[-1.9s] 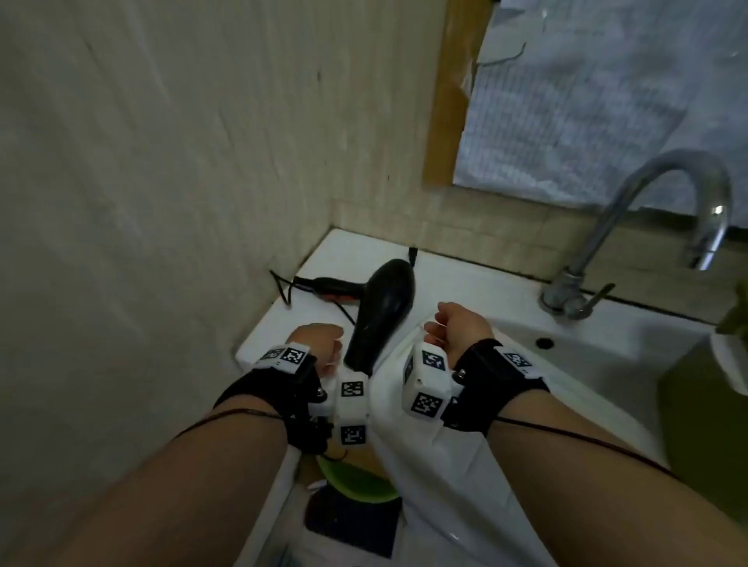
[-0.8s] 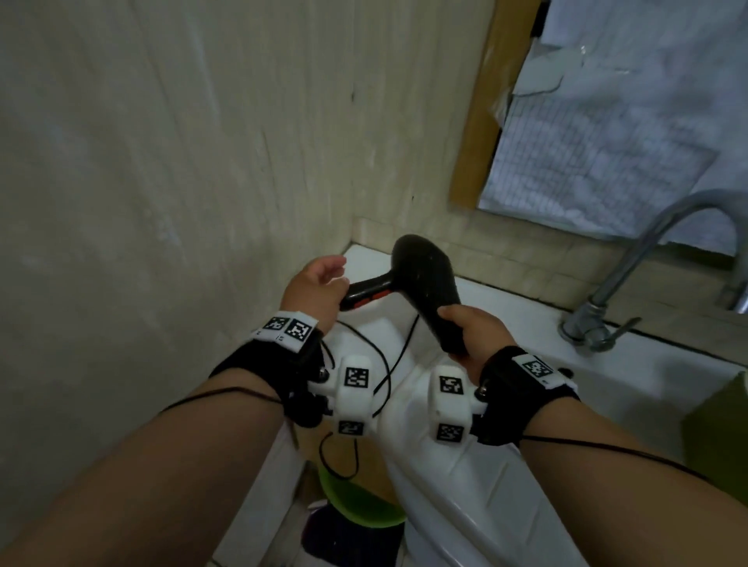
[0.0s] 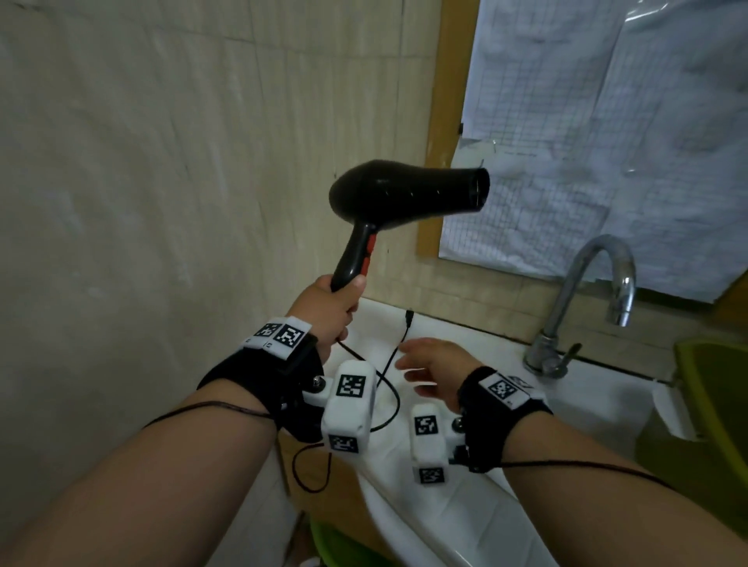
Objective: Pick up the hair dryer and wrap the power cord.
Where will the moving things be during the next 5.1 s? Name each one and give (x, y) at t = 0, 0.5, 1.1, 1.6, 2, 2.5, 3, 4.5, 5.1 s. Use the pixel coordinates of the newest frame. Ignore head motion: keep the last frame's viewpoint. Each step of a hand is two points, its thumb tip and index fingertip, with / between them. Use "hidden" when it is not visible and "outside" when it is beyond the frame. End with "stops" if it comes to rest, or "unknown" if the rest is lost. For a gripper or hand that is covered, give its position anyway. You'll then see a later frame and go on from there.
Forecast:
black hair dryer with cord: (383, 199) (349, 182) (398, 241) (400, 298) (391, 269) (370, 246) (338, 210) (384, 225) (465, 325)
left hand: (359, 276)/(358, 285) (332, 263)/(328, 271) (329, 301)/(327, 289) (311, 312)/(315, 284) (323, 302)/(310, 290) (314, 275)/(304, 309) (287, 268)/(312, 302) (324, 256)/(322, 297) (358, 324)/(361, 327)
right hand: (399, 360)/(394, 350) (418, 335)/(419, 333) (451, 283)/(449, 277) (459, 252)/(460, 230) (445, 288)/(443, 277) (469, 281)/(477, 289) (489, 284)/(480, 306) (466, 301)/(468, 321) (491, 281)/(489, 291)

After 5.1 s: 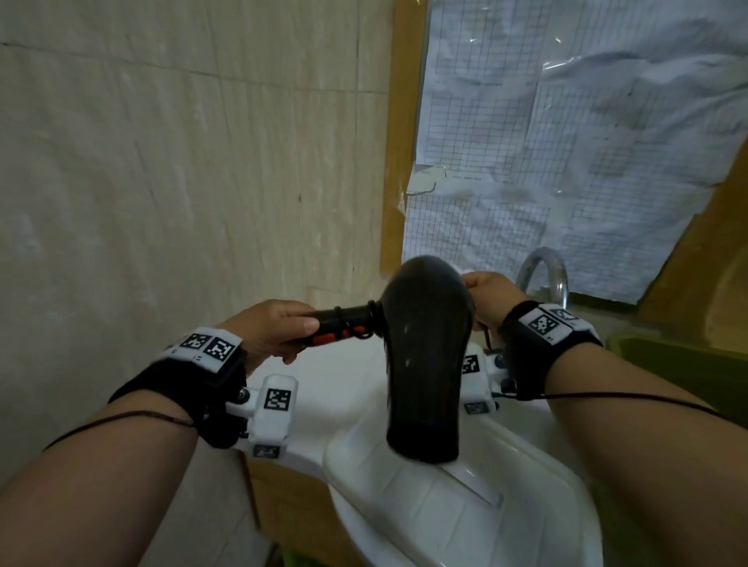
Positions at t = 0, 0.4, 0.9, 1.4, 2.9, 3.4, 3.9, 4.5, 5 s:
black hair dryer with cord: (423, 330) (394, 353) (367, 264) (402, 235) (407, 245) (463, 262) (454, 376) (401, 272) (424, 225)
left hand: (324, 333)/(327, 338) (327, 334)/(320, 326) (317, 285)/(302, 307) (312, 278)/(339, 307) (355, 274)/(350, 306) (363, 286)/(378, 315) (360, 339)/(364, 338) (354, 286)/(339, 312) (349, 274)/(357, 298)
right hand: (446, 291)/(445, 300) (422, 285)/(430, 293) (423, 310)/(420, 319) (446, 296)/(455, 320) (431, 312)/(425, 322) (455, 306)/(469, 318) (468, 303)/(480, 302) (422, 317)/(413, 317) (445, 321)/(450, 350)

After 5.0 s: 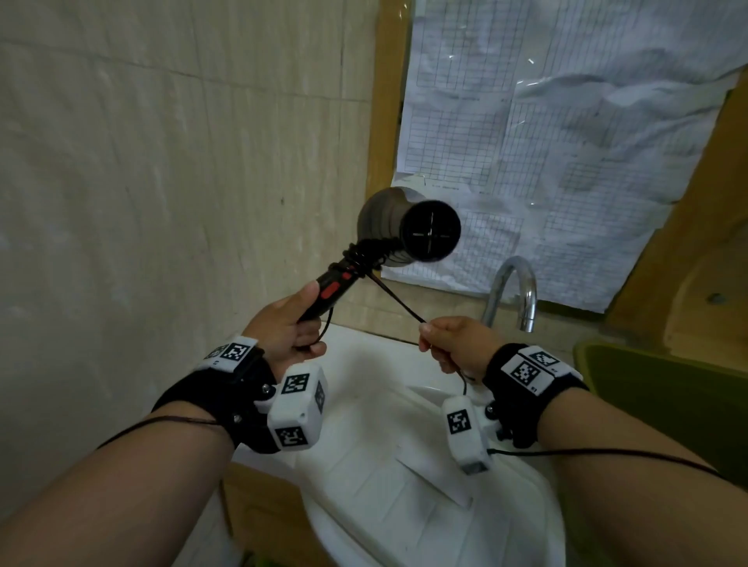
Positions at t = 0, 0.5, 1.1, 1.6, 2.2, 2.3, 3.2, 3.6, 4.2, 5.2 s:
black hair dryer with cord: (397, 230) (448, 354) (400, 316) (398, 246) (450, 283) (453, 318) (383, 283) (369, 216) (445, 329) (398, 280)
left hand: (323, 276)/(332, 300) (339, 344)/(350, 337) (356, 319)/(332, 314) (331, 280)/(330, 303) (339, 301)/(348, 325) (339, 317)/(348, 332) (344, 297)/(322, 303) (306, 262)/(313, 288) (334, 314)/(340, 332) (348, 292)/(335, 312)
right hand: (418, 325)/(422, 353) (450, 280)/(442, 286) (413, 300)/(402, 302) (402, 327)/(386, 330) (433, 297)/(435, 289) (440, 280)/(431, 274) (394, 307)/(386, 308) (398, 332)/(394, 352) (446, 279)/(444, 279) (384, 336)/(378, 341)

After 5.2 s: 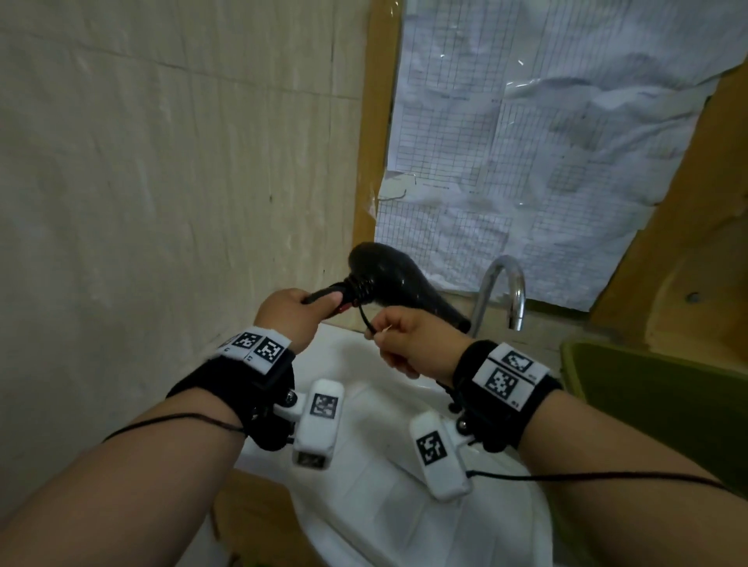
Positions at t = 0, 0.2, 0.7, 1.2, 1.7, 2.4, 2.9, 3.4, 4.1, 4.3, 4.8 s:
black hair dryer with cord: (389, 279) (394, 248) (438, 258) (464, 339) (420, 385) (404, 279) (400, 234) (411, 223) (397, 222) (386, 211) (408, 214)
left hand: (339, 291)/(325, 311) (326, 277)/(322, 306) (332, 280)/(345, 306) (341, 324)/(359, 331) (362, 360)/(357, 340) (342, 296)/(345, 329) (355, 301)/(368, 316) (362, 304)/(390, 307) (385, 337)/(397, 326) (386, 334)/(395, 318) (399, 339)/(401, 320)
right hand: (376, 335)/(369, 340) (380, 333)/(374, 342) (387, 326)/(394, 340) (454, 303)/(458, 308) (435, 317)/(434, 309) (377, 325)/(374, 319) (375, 320)/(372, 328) (376, 335)/(385, 324) (380, 332)/(393, 340) (391, 340)/(386, 330) (397, 338)/(400, 332)

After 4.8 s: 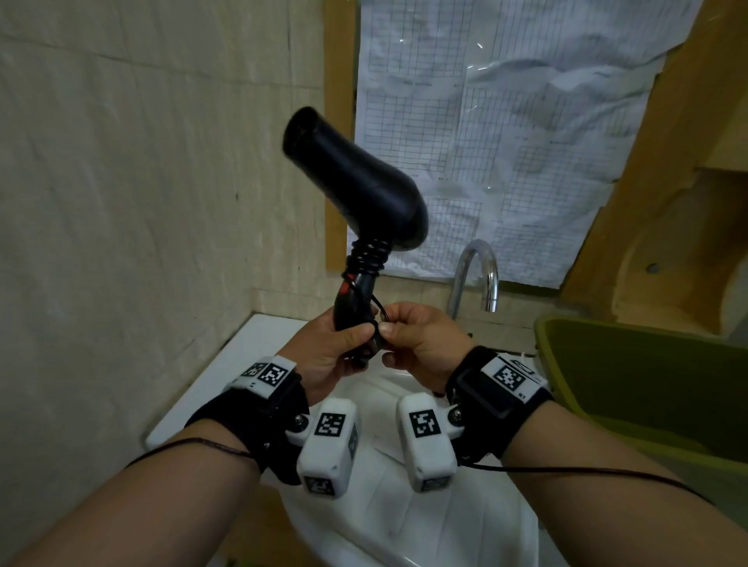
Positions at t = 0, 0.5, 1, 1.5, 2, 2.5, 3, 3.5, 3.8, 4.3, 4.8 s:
black hair dryer with cord: (376, 203) (368, 194) (356, 180) (349, 187) (416, 208) (424, 218) (422, 227) (423, 218) (449, 229) (500, 255) (605, 232)
left hand: (376, 330)/(377, 311) (378, 315)/(374, 302) (369, 325)/(370, 300) (368, 323)/(363, 302) (369, 335)/(376, 290) (379, 322)/(385, 283) (379, 323)/(383, 289) (378, 316)/(381, 285) (387, 323)/(395, 282) (424, 323)/(433, 280) (531, 340)/(505, 272)
right hand: (375, 329)/(376, 323) (373, 327)/(380, 323) (376, 327)/(380, 322) (364, 318)/(366, 309) (369, 308)/(374, 298) (387, 292)/(389, 295) (395, 288)/(395, 291) (387, 292)/(381, 290) (398, 306)/(394, 299) (436, 314)/(427, 293) (519, 277)/(519, 269)

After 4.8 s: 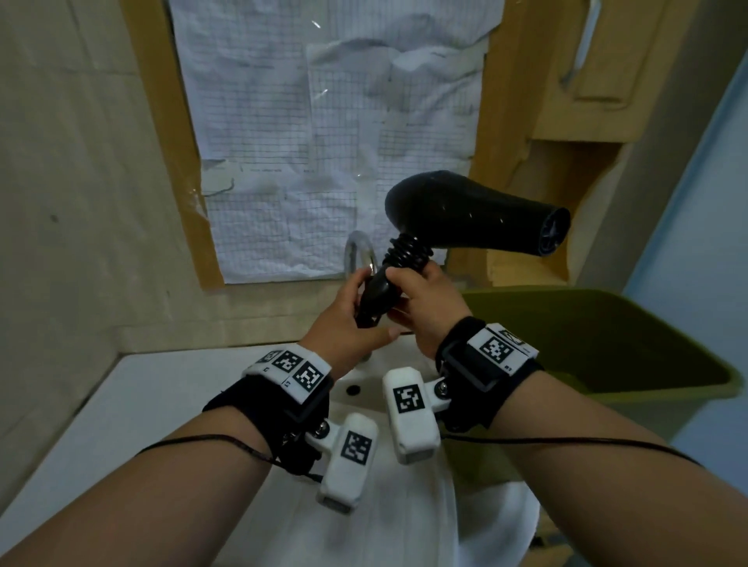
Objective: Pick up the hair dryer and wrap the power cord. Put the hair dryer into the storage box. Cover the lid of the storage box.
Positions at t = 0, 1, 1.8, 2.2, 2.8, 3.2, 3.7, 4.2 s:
black hair dryer with cord: (450, 214) (587, 340) (490, 370) (494, 383) stops
white plastic box lid: (333, 491) (333, 491) (333, 491) (333, 491) (333, 491) (333, 491) (321, 496) (304, 474)
left hand: (404, 333)/(376, 265) (505, 329)/(495, 308) (496, 334)/(483, 319) (496, 329)/(484, 314) (400, 334)/(400, 323) (275, 386)/(272, 378) (213, 437)/(212, 433) (207, 428)/(206, 425)
right hand: (388, 268)/(389, 259) (529, 343)/(531, 338) (512, 363)/(515, 350) (513, 325)/(512, 324) (407, 281)/(408, 281) (317, 378)/(320, 380) (302, 469)/(322, 462) (286, 468)/(297, 449)

